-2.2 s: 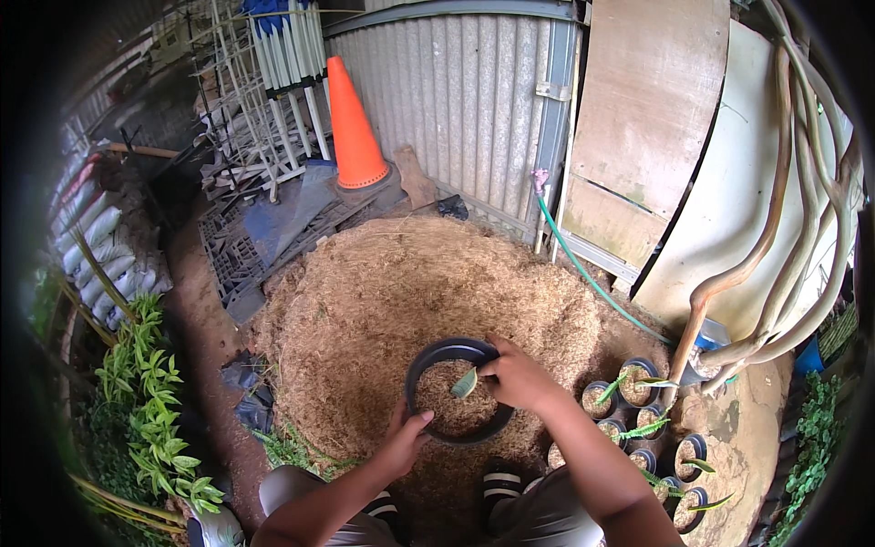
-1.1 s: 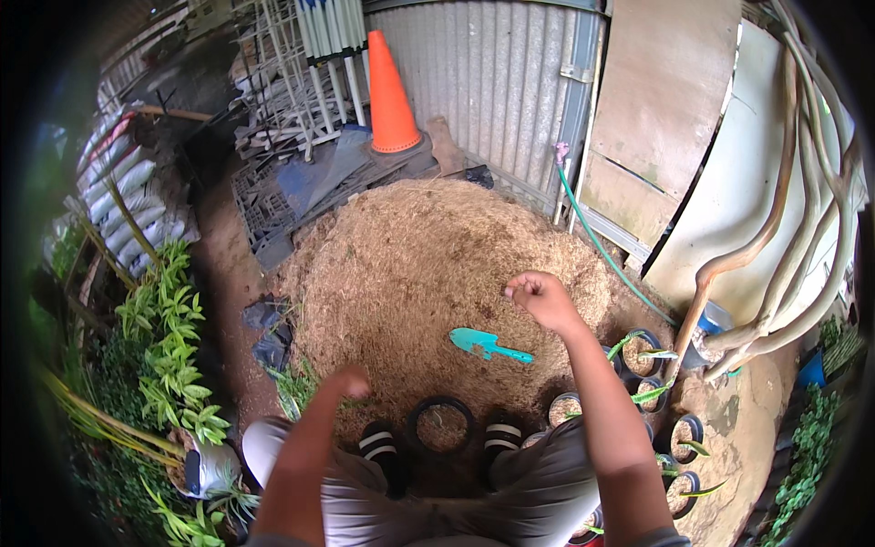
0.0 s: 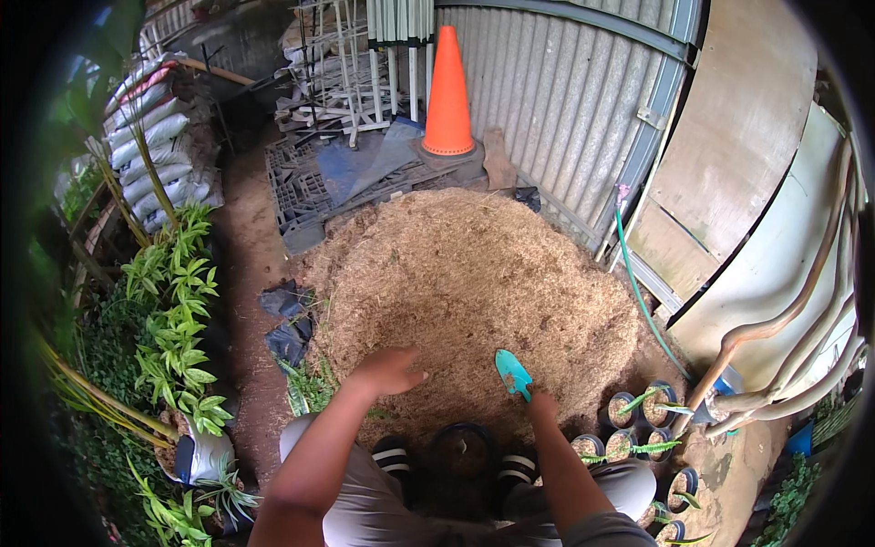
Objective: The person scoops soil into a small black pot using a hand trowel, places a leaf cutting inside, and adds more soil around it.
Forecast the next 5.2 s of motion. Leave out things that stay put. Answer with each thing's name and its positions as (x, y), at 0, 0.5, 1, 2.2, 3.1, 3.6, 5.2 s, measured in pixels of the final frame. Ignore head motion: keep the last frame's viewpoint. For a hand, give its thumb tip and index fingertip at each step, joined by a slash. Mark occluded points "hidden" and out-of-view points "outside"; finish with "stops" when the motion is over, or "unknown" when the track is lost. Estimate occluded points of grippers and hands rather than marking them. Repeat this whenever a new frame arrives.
teal hand trowel: (517, 376) (548, 345) (557, 374) (510, 312) (501, 371) (505, 369) (524, 426)
left hand: (425, 374)/(417, 348) (434, 371)/(428, 355) (437, 367)/(425, 363) (418, 343)/(417, 335) (470, 350)/(471, 342) (464, 335)/(466, 327) (460, 430)/(456, 426)
right hand: (526, 405)/(537, 392) (570, 364)/(573, 350) (575, 385)/(574, 382) (516, 329)/(517, 329) (520, 392)/(519, 384) (522, 388)/(521, 382) (545, 427)/(551, 420)

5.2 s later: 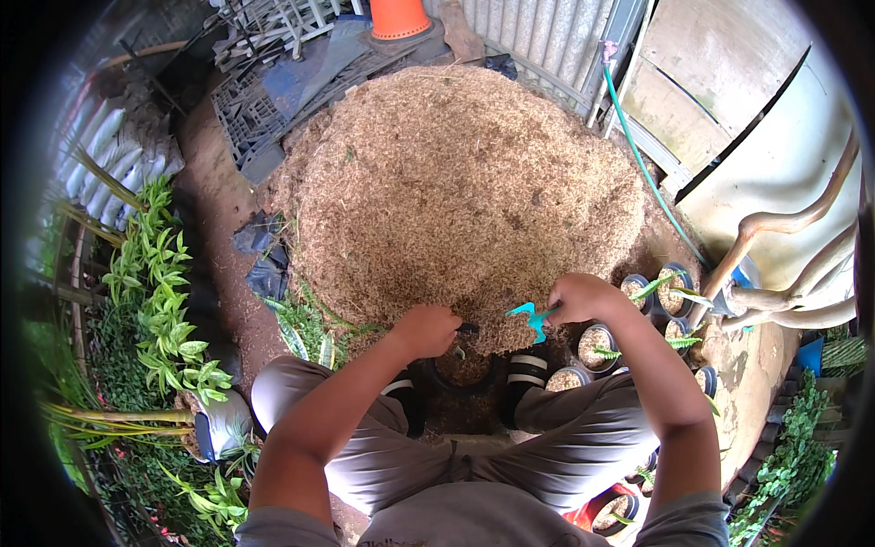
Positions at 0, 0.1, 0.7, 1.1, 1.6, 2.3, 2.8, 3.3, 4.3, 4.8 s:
teal hand trowel: (524, 324) (524, 324) (522, 324) (520, 322) (523, 264) (519, 248) (519, 259) (524, 262) (496, 232) (443, 247)
left hand: (454, 335)/(449, 331) (452, 337)/(449, 332) (451, 338)/(449, 333) (448, 337)/(445, 332) (487, 359)/(480, 347) (504, 363)/(473, 340) (504, 373)/(479, 343) (490, 391)/(470, 360) (337, 227)/(337, 231) (334, 220)/(326, 209)
right hand: (549, 324)/(556, 313) (548, 325)/(555, 313) (547, 325)/(553, 313) (547, 325)/(547, 315) (563, 281)/(553, 275) (558, 260)/(542, 251) (561, 269)/(545, 259) (567, 270)/(550, 258) (525, 245)/(538, 247) (452, 255)/(462, 266)

